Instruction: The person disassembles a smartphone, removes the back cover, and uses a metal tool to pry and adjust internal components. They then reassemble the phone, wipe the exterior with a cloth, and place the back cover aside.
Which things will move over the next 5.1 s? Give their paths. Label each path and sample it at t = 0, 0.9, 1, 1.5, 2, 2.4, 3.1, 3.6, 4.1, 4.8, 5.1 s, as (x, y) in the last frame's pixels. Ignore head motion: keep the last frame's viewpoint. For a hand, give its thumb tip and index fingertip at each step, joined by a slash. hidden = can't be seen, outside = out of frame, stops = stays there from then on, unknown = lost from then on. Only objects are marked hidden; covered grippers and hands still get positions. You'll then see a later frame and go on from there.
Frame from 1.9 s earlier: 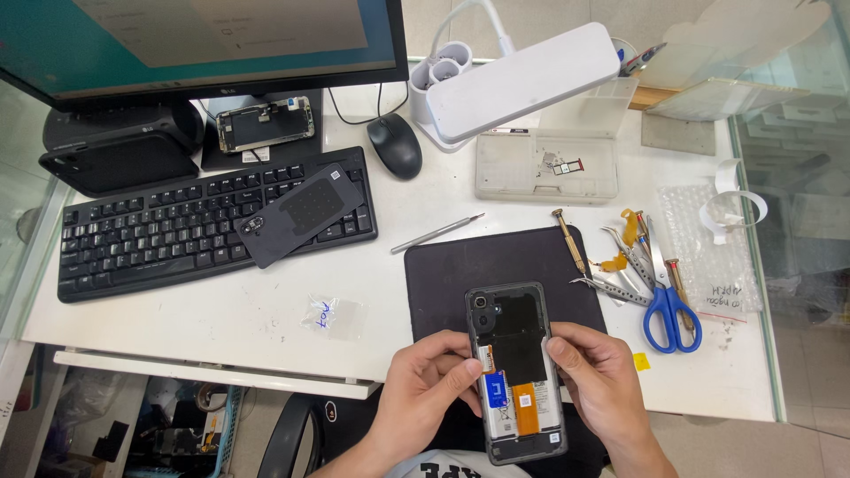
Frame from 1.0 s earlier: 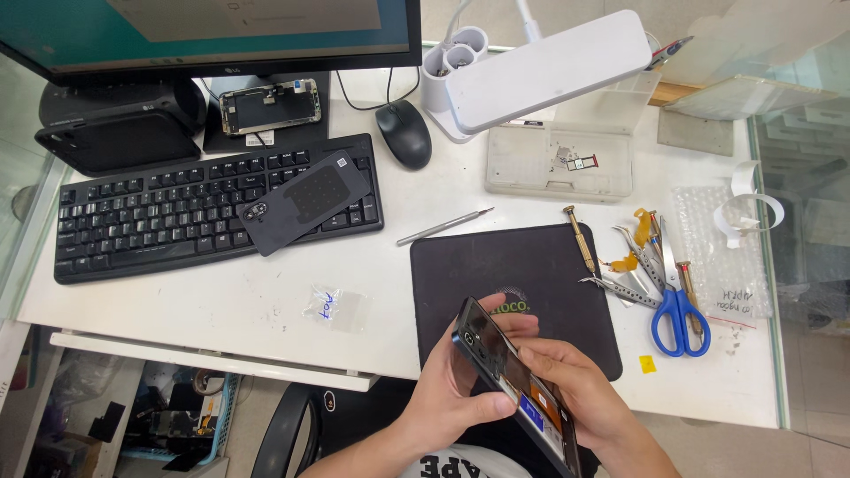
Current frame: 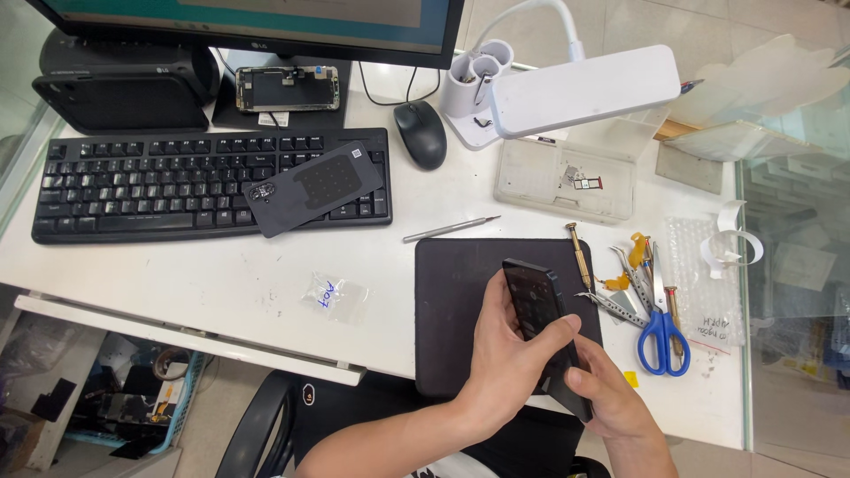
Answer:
smartphone with its back cover removed: (547, 337) (552, 341) (548, 344) (539, 335) (539, 336) (538, 338) (536, 342) (545, 344) (524, 360) (530, 351) (531, 333)
left hand: (575, 320)/(541, 280) (564, 310)/(523, 270) (564, 294)/(522, 252) (552, 284)/(507, 237) (553, 287)/(503, 240) (551, 293)/(502, 245) (553, 317)/(509, 255) (554, 338)/(518, 262) (488, 383)/(510, 348) (506, 379)/(503, 359) (516, 338)/(515, 323)
right hand: (576, 373)/(541, 338) (584, 369)/(545, 341) (578, 374)/(533, 354) (554, 352)/(512, 341) (560, 353)/(515, 342) (556, 355)/(513, 345) (579, 348)/(530, 349) (593, 348)/(559, 330) (534, 399)/(543, 314) (538, 392)/(534, 317) (547, 343)/(533, 314)

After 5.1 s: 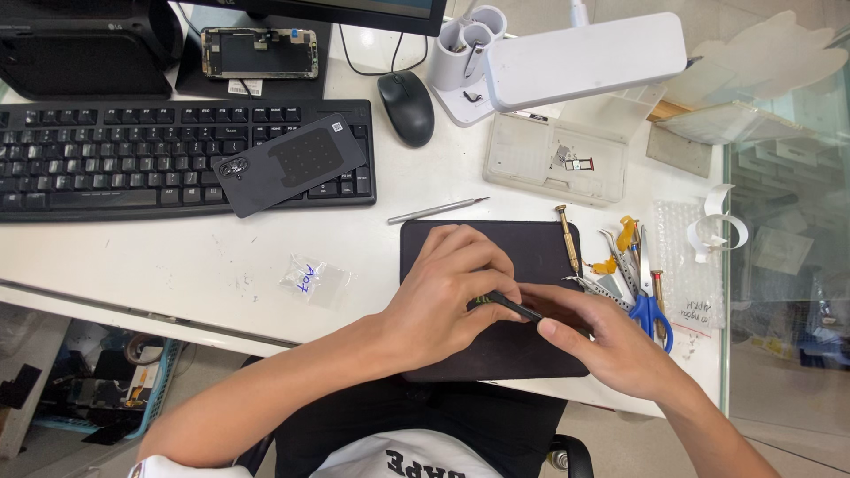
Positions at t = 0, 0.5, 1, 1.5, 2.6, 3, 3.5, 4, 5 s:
smartphone with its back cover removed: (525, 313) (526, 300) (525, 286) (509, 283) (505, 285) (517, 290) stops
left hand: (510, 320)/(510, 303) (518, 281)/(508, 266) (512, 264)/(502, 254) (497, 271)/(491, 260) (496, 260)/(491, 252) stops
right hand: (539, 323)/(525, 294) (545, 283)/(508, 298) (540, 338)/(545, 264) (526, 324)/(520, 274) (500, 287)/(525, 262) (554, 307)/(554, 272) (580, 354)/(560, 336) (547, 330)/(527, 304) (542, 324)/(520, 299)

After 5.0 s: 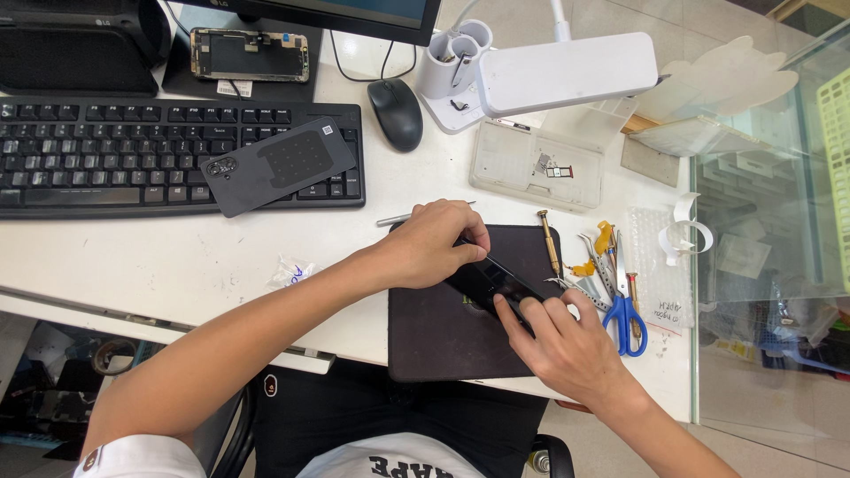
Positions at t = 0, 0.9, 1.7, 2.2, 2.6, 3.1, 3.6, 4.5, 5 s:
smartphone with its back cover removed: (505, 287) (509, 290) (489, 294) (489, 300) (483, 302) (480, 299) (496, 307) (484, 297) (482, 298)
left hand: (483, 255)/(477, 257) (483, 255)/(477, 258) (467, 282)/(466, 272) (467, 281)/(465, 274) (466, 285)/(466, 274) (464, 285)/(464, 276) (470, 275)/(465, 277) (466, 284)/(466, 275) (467, 286)/(465, 283)
right hand: (523, 323)/(502, 299) (546, 354)/(530, 330) (495, 295)/(476, 276) (488, 280)/(469, 273) (488, 291)/(466, 274) (493, 306)/(468, 288) (460, 320)/(450, 295) (491, 290)/(475, 271) (484, 287)/(467, 271)

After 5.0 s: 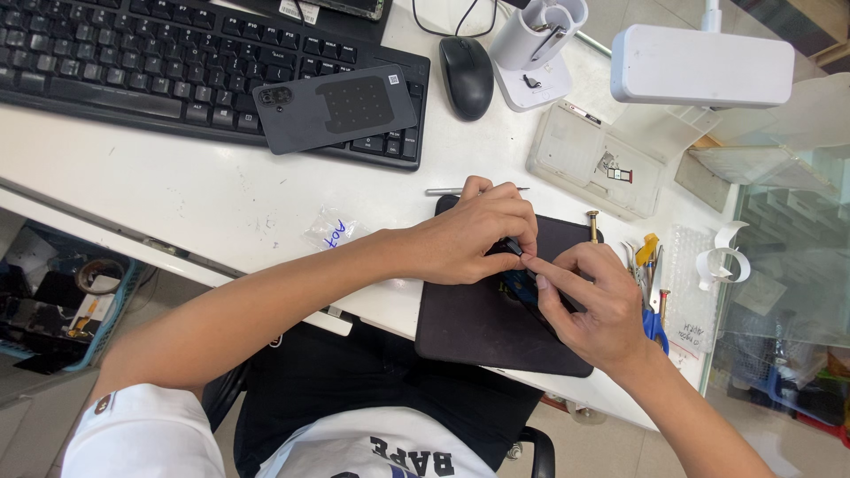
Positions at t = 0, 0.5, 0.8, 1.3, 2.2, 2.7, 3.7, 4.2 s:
right hand: (539, 276)/(528, 257) (545, 278)/(531, 258) (543, 279)/(531, 261) (546, 278)/(533, 263) (555, 286)/(544, 271) (547, 283)/(537, 264) (545, 279)/(530, 260) (579, 300)/(566, 279)

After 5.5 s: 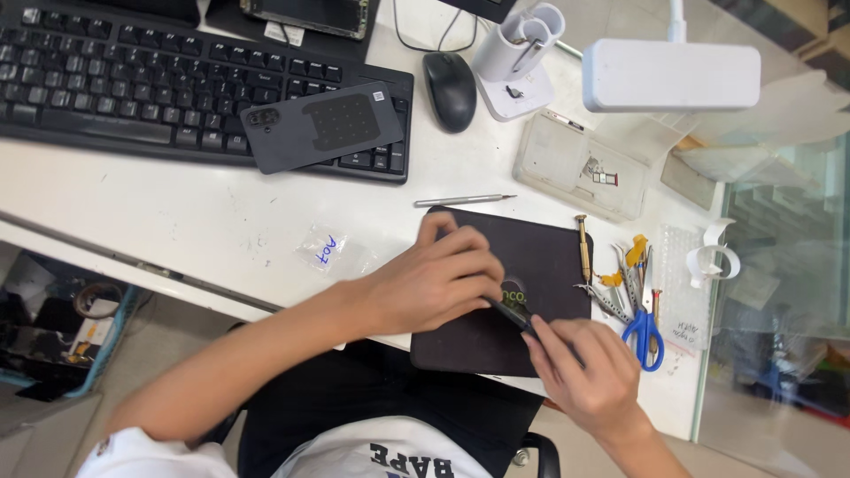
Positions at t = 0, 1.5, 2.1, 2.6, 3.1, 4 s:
smartphone with its back cover removed: (515, 316) (521, 331) (523, 287) (519, 274) (503, 297) (490, 292)
thin metal pry plate: hidden hidden hidden (656, 292) (656, 292) (622, 294)
left hand: (483, 312)/(489, 302) (519, 373)/(500, 251) (551, 331)/(529, 228) (502, 296)/(555, 232) (494, 315)/(508, 266) (480, 303)/(518, 276)
right hand: (534, 333)/(538, 318) (520, 396)/(577, 289) (515, 360)/(555, 280) (578, 314)/(579, 280) (554, 317)/(567, 307) (615, 313)/(607, 282)

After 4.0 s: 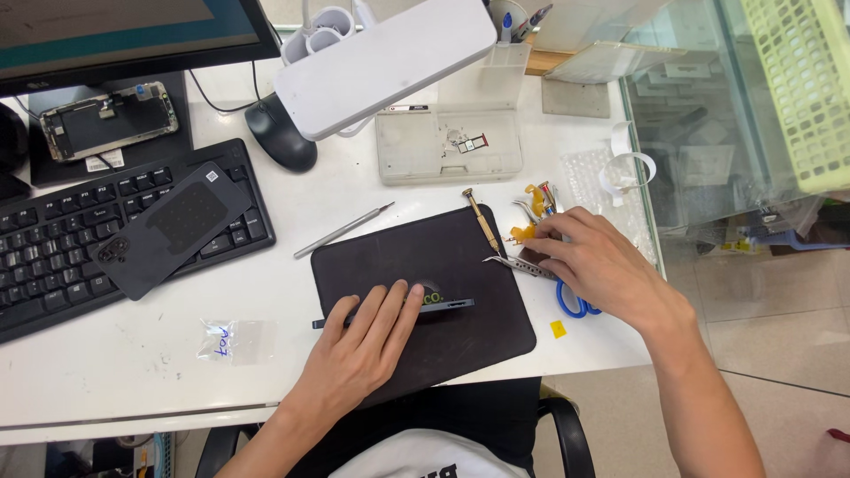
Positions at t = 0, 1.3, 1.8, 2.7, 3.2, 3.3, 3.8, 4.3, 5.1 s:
smartphone with its back cover removed: (396, 313) (395, 314) (391, 316) (393, 314) (393, 312) (393, 312) (393, 314) (408, 341) (404, 322)
thin metal pry plate: (534, 255) (530, 242) (525, 238) (529, 237) (533, 239) (536, 239) (544, 241) (542, 242) hidden
curved metal tweezers: (530, 215) (537, 218) (544, 212) (541, 223) (543, 223) (544, 221) (547, 223) (547, 223) hidden
left hand: (394, 326)/(413, 288) (393, 331)/(415, 290) (405, 327)/(412, 289) (409, 329)/(414, 290) (408, 330)/(415, 290) (409, 330)/(414, 290) (409, 332)/(413, 290) (396, 382)/(401, 312) (424, 359)/(413, 296)
right hand: (545, 272)/(527, 244) (532, 255)/(533, 231) (531, 207)/(536, 204) (526, 259)/(529, 229) (533, 260)/(534, 226) (538, 261)/(539, 229) (559, 257)/(545, 233) (577, 290)/(577, 272) (475, 211)/(485, 205)

